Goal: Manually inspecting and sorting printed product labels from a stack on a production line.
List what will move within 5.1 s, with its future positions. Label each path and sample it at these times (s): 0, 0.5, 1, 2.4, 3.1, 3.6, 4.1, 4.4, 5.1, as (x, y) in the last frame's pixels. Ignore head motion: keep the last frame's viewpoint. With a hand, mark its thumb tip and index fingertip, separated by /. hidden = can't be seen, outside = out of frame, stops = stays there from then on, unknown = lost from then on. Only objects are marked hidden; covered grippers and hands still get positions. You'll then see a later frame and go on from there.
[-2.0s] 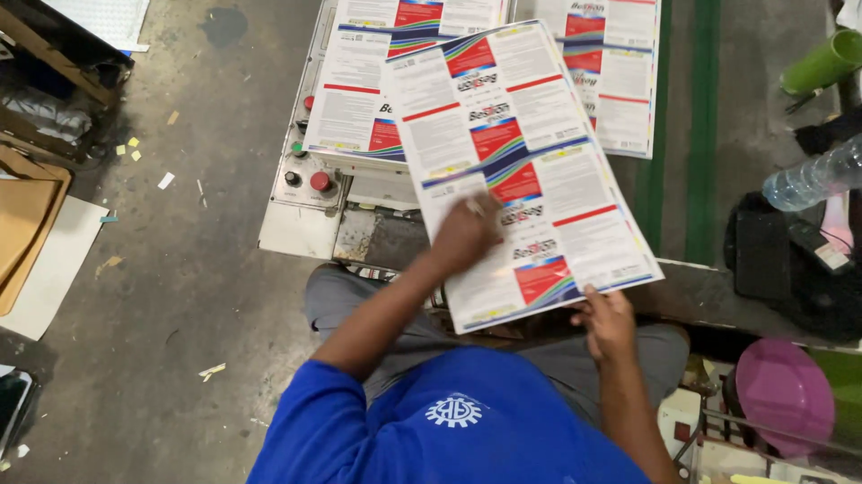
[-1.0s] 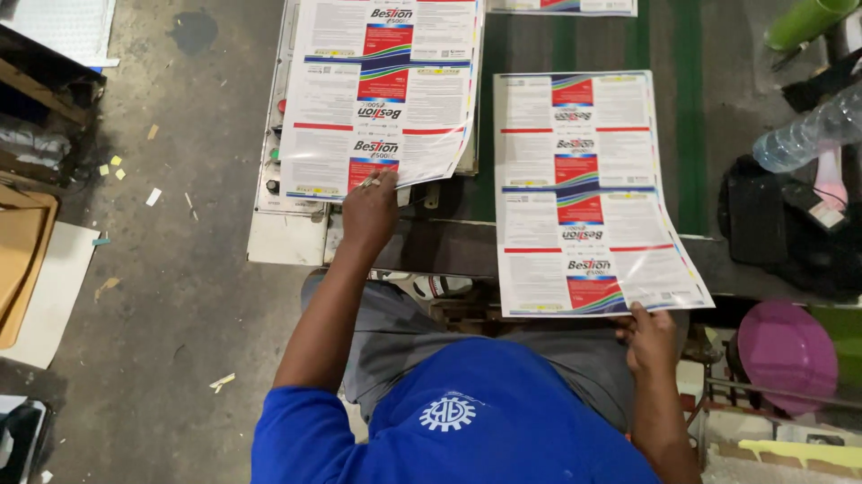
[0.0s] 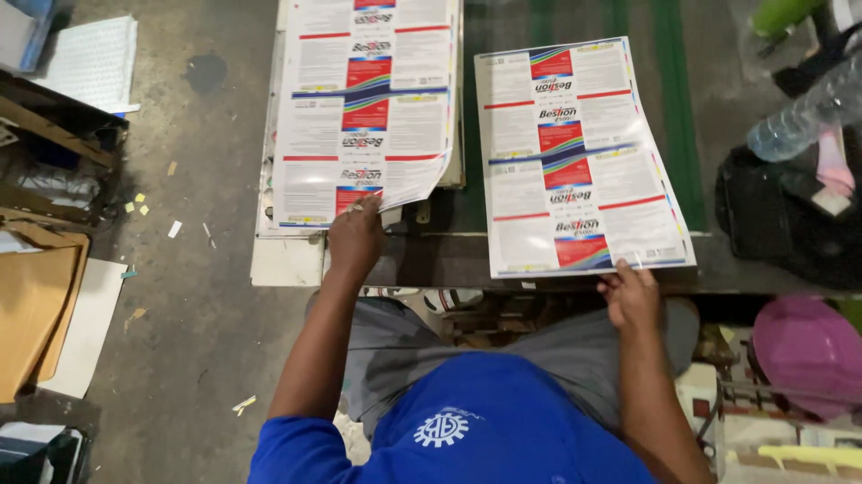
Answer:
printed label sheet: (566, 156) (542, 18) outside hidden hidden hidden hidden hidden hidden
printed label sheet: (366, 94) (373, 52) (382, 32) outside outside outside hidden hidden hidden
printed label sheet: hidden outside outside (375, 46) outside (562, 24) outside outside outside
printed label sheet: hidden hidden hidden hidden (321, 76) (321, 76) (391, 18) outside (559, 37)
left hand: (373, 213)/(376, 200) (376, 196)/(377, 178) (371, 209)/(367, 181) (395, 177)/(395, 158) (463, 130)/(466, 99) (442, 157)/(414, 121) (405, 172)/(404, 152) (401, 151)/(406, 129) (444, 156)/(406, 115)
right hand: (620, 261)/(620, 253) (577, 101)/(576, 96) (567, 16)/(562, 21) (570, 41)/(566, 44) (512, 147)/(501, 130) (608, 130)/(604, 130) (578, 63)/(575, 63) (571, 81)/(567, 82) (629, 159)/(629, 151)

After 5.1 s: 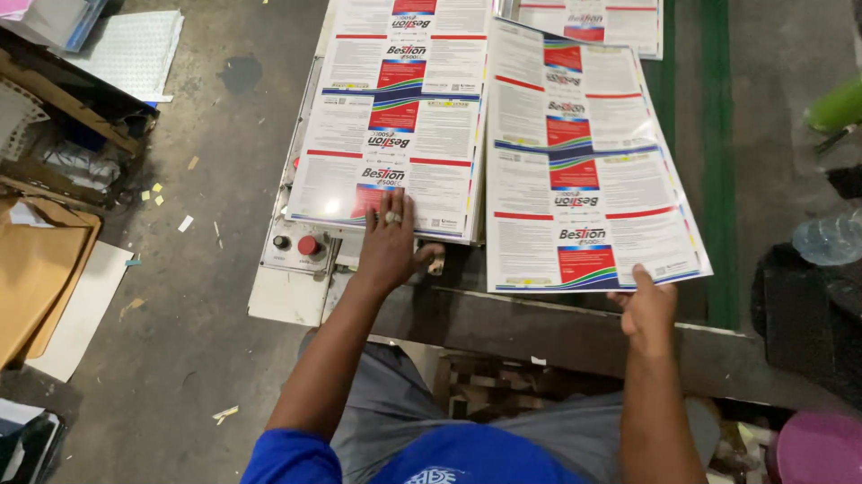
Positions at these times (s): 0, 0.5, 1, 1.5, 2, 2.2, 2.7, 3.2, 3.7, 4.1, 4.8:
printed label sheet: (574, 152) (588, 105) (587, 32) (587, 32) hidden hidden hidden hidden hidden hidden hidden
printed label sheet: (400, 94) (408, 103) (428, 113) (569, 176) (589, 185) (595, 155) (552, 149) (552, 149) (552, 149) hidden hidden
printed label sheet: hidden hidden (339, 137) (339, 137) (406, 150) (404, 149) (410, 222) (557, 228) (582, 219) (582, 173) (588, 144)
printed label sheet: hidden hidden hidden hidden hidden hidden (213, 270) (213, 270) (349, 258) (349, 253) (488, 320)
left hand: (437, 240)/(404, 192) (405, 240)/(413, 218) (441, 249)/(454, 223) (461, 257)/(449, 226) (416, 260)/(418, 241) (415, 257)/(414, 246) (496, 321)/(503, 287) (437, 270)/(408, 225) (425, 270)/(408, 232) (398, 252)/(402, 243) (450, 273)/(434, 239)
right hand: (638, 266)/(640, 255) (621, 199)/(627, 190) (554, 236)/(551, 223) (623, 287)/(625, 277) (626, 276)/(627, 265) (625, 240)/(626, 234) (523, 307)/(516, 286) (638, 343)/(635, 333) (631, 323)/(630, 314) (633, 269)/(627, 264) (619, 352)/(619, 337)

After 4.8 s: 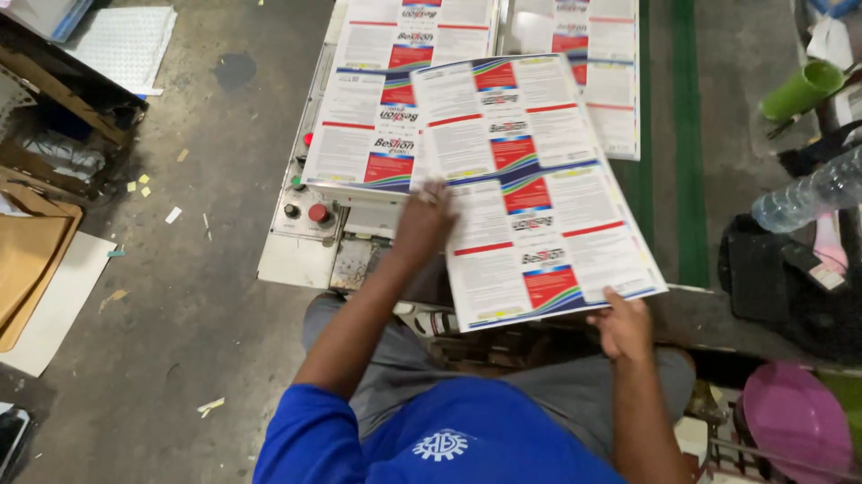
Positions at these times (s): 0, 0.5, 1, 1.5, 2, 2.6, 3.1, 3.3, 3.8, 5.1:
printed label sheet: (523, 179) (582, 208) (577, 156) (558, 97) (558, 97) (558, 97) hidden hidden hidden hidden
printed label sheet: (393, 77) (418, 82) (420, 90) (470, 165) (576, 218) (569, 190) (565, 164) (576, 116) (576, 81) hidden
printed label sheet: hidden hidden hidden (353, 81) (353, 81) (416, 88) (430, 138) (435, 116) (465, 144) (572, 136)
printed label sheet: hidden hidden hidden hidden hidden hidden (337, 140) (337, 140) (337, 140) (432, 95)
left hand: (457, 217)/(444, 185) (423, 213)/(420, 188) (412, 202)/(416, 193) (528, 300)/(528, 273) (424, 223)/(412, 188) (419, 216)/(409, 184) (445, 240)/(450, 227) (446, 213)/(446, 206) (498, 263)/(504, 242) (419, 209)/(421, 204)
right hand: (605, 290)/(605, 279) (632, 327)/(633, 320) (617, 253)/(610, 253) (543, 276)/(527, 269) (637, 334)/(636, 327) (608, 289)/(606, 283) (581, 291)/(599, 273) (564, 226)/(598, 201) (534, 270)/(531, 251) (597, 224)/(591, 223)

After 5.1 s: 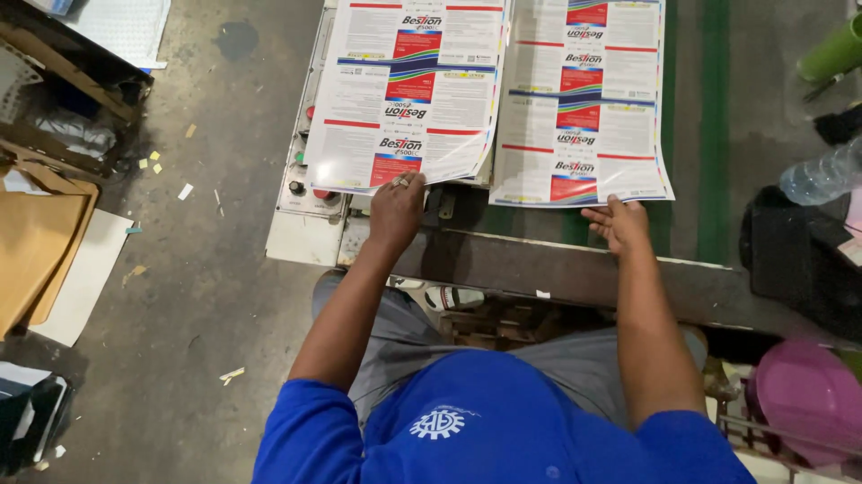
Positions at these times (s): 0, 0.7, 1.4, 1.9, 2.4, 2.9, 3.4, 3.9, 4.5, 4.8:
printed label sheet: (582, 101) (592, 39) (592, 39) hidden hidden hidden hidden hidden hidden hidden
printed label sheet: (415, 67) (484, 146) (585, 182) (584, 107) (584, 107) (584, 107) hidden hidden hidden hidden
printed label sheet: hidden (358, 61) (417, 71) (422, 94) (487, 154) (593, 198) (570, 175) (602, 186) stops
printed label sheet: hidden hidden hidden (335, 105) (335, 105) (335, 105) (411, 103) (454, 159) (578, 192) (602, 215)
left hand: (419, 189)/(420, 183) (482, 217)/(478, 190) (413, 187)/(416, 179) (432, 210)/(437, 191) (515, 253)/(516, 228) (423, 187)/(412, 158) (423, 193)/(423, 190) (499, 261)/(508, 240) (466, 166)/(462, 137) (444, 161)/(431, 128)
right hand: (610, 195)/(604, 194) (584, 255)/(581, 244) (628, 295)/(625, 287) (620, 232)/(621, 225) (565, 264)/(558, 259) (652, 314)/(652, 306) (613, 262)/(612, 253) (568, 269)/(564, 255) (660, 299)/(659, 288) (671, 309)/(668, 300)

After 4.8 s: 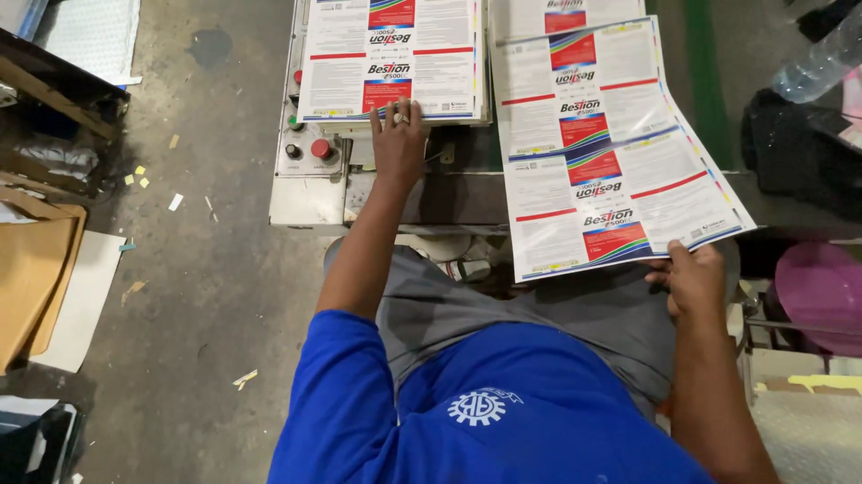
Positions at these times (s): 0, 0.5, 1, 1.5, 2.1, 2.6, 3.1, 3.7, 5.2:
printed label sheet: (590, 151) (570, 106) (580, 40) (580, 40) (580, 40) hidden hidden hidden hidden
printed label sheet: (391, 38) (387, 29) (401, 29) (475, 92) (601, 114) (576, 80) (566, 5) hidden hidden
printed label sheet: hidden hidden hidden outside outside outside outside (559, 42) outside
printed label sheet: hidden hidden hidden hidden hidden hidden (313, 40) (313, 40) (449, 23)
left hand: (429, 133)/(412, 102) (406, 124)/(403, 127) (422, 111)/(424, 107) (514, 227)/(514, 210) (439, 136)/(402, 81) (417, 116)/(416, 119) (465, 127)/(472, 109) (454, 108)/(418, 63) (535, 177)/(518, 172)
right hand: (673, 242)/(668, 234) (630, 192)/(623, 185) (581, 199)/(574, 185) (526, 206)/(518, 200) (660, 236)/(657, 228) (637, 183)/(632, 178) (578, 166)/(573, 158) (632, 191)/(632, 184) (561, 163)/(541, 167)

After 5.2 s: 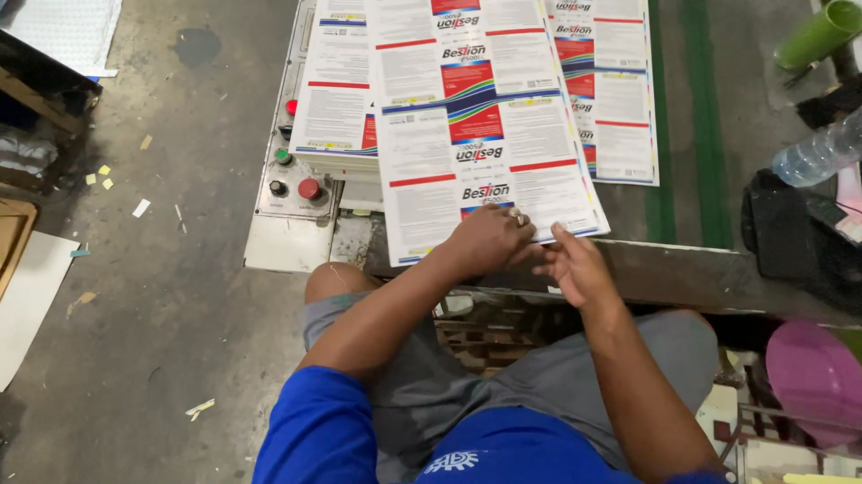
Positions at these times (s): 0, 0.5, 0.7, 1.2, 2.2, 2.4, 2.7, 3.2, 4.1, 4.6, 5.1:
printed label sheet: (474, 105) (562, 155) (589, 177) (572, 153) (591, 41) (591, 41) (591, 41) hidden hidden hidden hidden
printed label sheet: (339, 60) (339, 60) (397, 52) (403, 56) (526, 135) (573, 151) (582, 189) (570, 141) (554, 52) stops
printed label sheet: hidden hidden hidden hidden (370, 53) (370, 53) (394, 59) (398, 59) (494, 127) (590, 174) (576, 159)
printed label sheet: hidden hidden hidden hidden hidden hidden hidden (299, 104) (299, 104) (392, 59) (399, 62)
left hand: (534, 245)/(517, 237) (452, 158)/(417, 118) (431, 163)/(419, 131) (432, 141)/(431, 137) (468, 164)/(458, 138) (458, 162)/(419, 124) (427, 166)/(427, 145) (439, 156)/(436, 162) (469, 159)/(462, 141) (424, 160)/(421, 144) (428, 152)/(428, 156)
right hand: (558, 230)/(538, 229) (656, 283)/(657, 275) (670, 301)/(669, 290) (641, 267)/(637, 259) (624, 261)/(621, 253) (659, 287)/(658, 278) (661, 307)/(660, 297) (634, 243)/(630, 238) (621, 262)/(614, 252) (695, 313)/(691, 305) (661, 283)/(653, 278)

